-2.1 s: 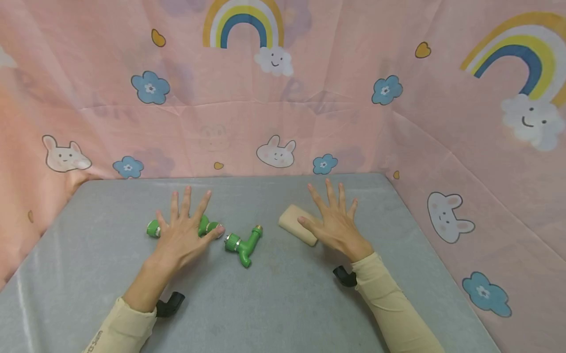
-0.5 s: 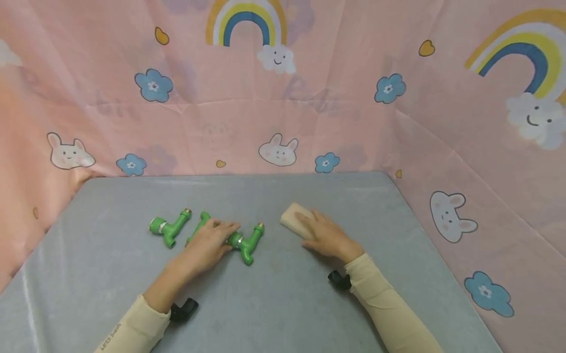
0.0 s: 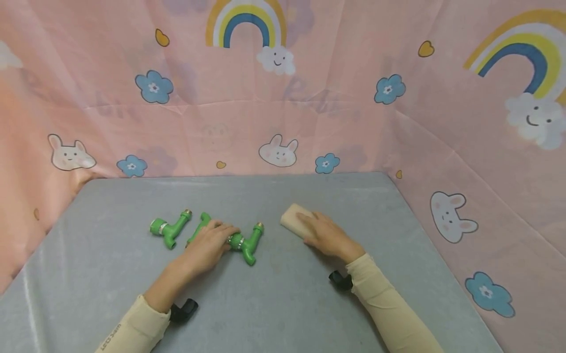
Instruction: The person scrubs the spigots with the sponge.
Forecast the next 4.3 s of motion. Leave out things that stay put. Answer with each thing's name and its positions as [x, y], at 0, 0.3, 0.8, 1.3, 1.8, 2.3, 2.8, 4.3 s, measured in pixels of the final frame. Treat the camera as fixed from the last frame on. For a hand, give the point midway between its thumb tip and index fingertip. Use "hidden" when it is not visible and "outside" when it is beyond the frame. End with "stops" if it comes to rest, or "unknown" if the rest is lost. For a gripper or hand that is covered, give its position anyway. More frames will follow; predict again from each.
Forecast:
green spigot with metal handle: [247, 244] [247, 241] [248, 227] [241, 222] [249, 229] [250, 231] stops
beige sponge: [300, 222] [299, 218] [279, 214] [263, 223] [275, 214] [287, 208] [274, 218] [290, 211]
left hand: [244, 237] [245, 233] [246, 221] [248, 217] [248, 219] [248, 219] [251, 223] [254, 225]
right hand: [310, 225] [308, 221] [290, 221] [275, 232] [285, 222] [294, 215] [284, 224] [297, 213]

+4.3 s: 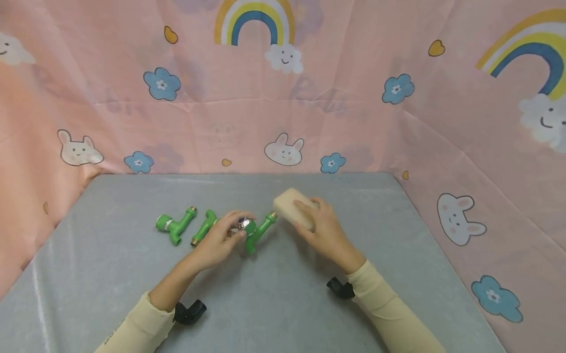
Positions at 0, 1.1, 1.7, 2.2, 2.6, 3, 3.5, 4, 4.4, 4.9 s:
green spigot with metal handle: [254, 232] [257, 226] [256, 225] [251, 217] [249, 217] [251, 220] [249, 210] [247, 217] [244, 208] [240, 203]
beige sponge: [295, 210] [290, 205] [282, 209] [290, 202] [277, 209] [279, 210] [291, 205] [272, 212] [279, 210] [287, 208]
left hand: [259, 224] [254, 219] [254, 219] [253, 216] [252, 218] [259, 221] [255, 216] [258, 220] [252, 216] [246, 212]
right hand: [302, 212] [298, 211] [292, 214] [299, 208] [287, 216] [289, 214] [297, 209] [282, 222] [288, 218] [296, 213]

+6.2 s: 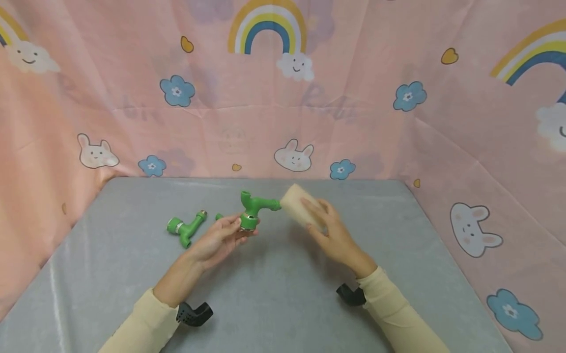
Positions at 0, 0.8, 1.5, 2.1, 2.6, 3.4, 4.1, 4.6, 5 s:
beige sponge: [302, 207] [302, 207] [295, 209] [286, 211] [293, 206] [290, 218] [286, 221] [291, 221] [289, 212]
right hand: [312, 211] [312, 210] [305, 218] [299, 220] [304, 216] [302, 227] [297, 225] [303, 224] [301, 219]

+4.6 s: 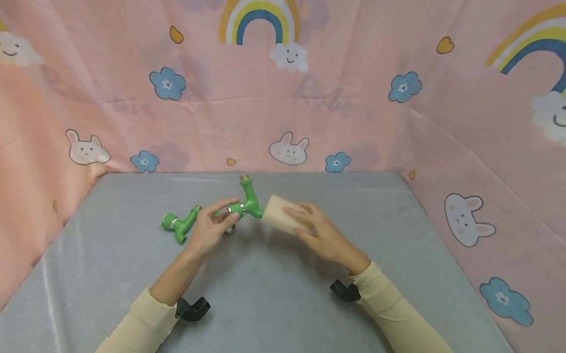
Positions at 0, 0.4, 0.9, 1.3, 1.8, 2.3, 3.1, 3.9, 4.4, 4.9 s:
green spigot with metal handle: [248, 205] [252, 210] [247, 204] [247, 208] [255, 221] [254, 225] [253, 225] [252, 225] [250, 221] [249, 219]
beige sponge: [287, 216] [284, 207] [278, 217] [286, 203] [288, 204] [286, 205] [295, 205] [283, 215] [297, 207] [283, 216]
left hand: [247, 208] [247, 206] [241, 200] [244, 202] [255, 212] [257, 216] [259, 219] [261, 223] [257, 222] [257, 219]

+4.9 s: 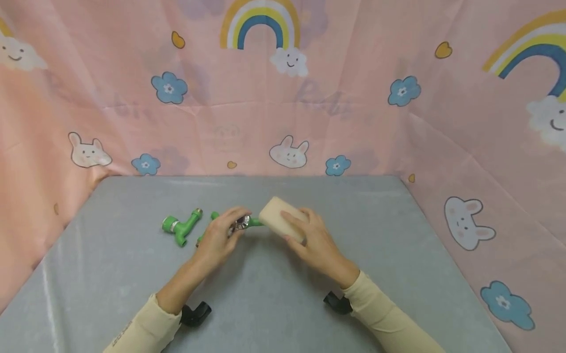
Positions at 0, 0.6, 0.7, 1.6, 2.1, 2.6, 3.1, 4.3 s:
beige sponge: [283, 219] [289, 217] [291, 216] [296, 213] [286, 213] [295, 205] [284, 212] [283, 212]
right hand: [292, 224] [297, 222] [298, 220] [302, 217] [294, 222] [300, 214] [294, 220] [296, 217]

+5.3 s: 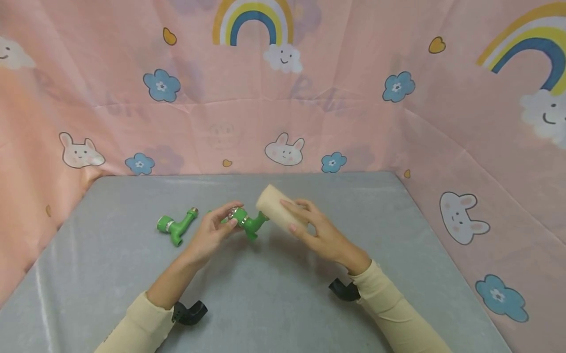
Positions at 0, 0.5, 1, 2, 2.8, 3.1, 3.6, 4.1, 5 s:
beige sponge: [280, 209] [288, 199] [282, 202] [280, 213] [286, 210] [283, 215] [291, 210] [282, 218] [287, 211]
left hand: [249, 211] [249, 210] [255, 218] [253, 218] [251, 217] [252, 216] [254, 220] [258, 224] [252, 217]
right hand: [294, 213] [298, 207] [293, 211] [292, 214] [298, 207] [294, 213] [304, 206] [294, 216] [300, 207]

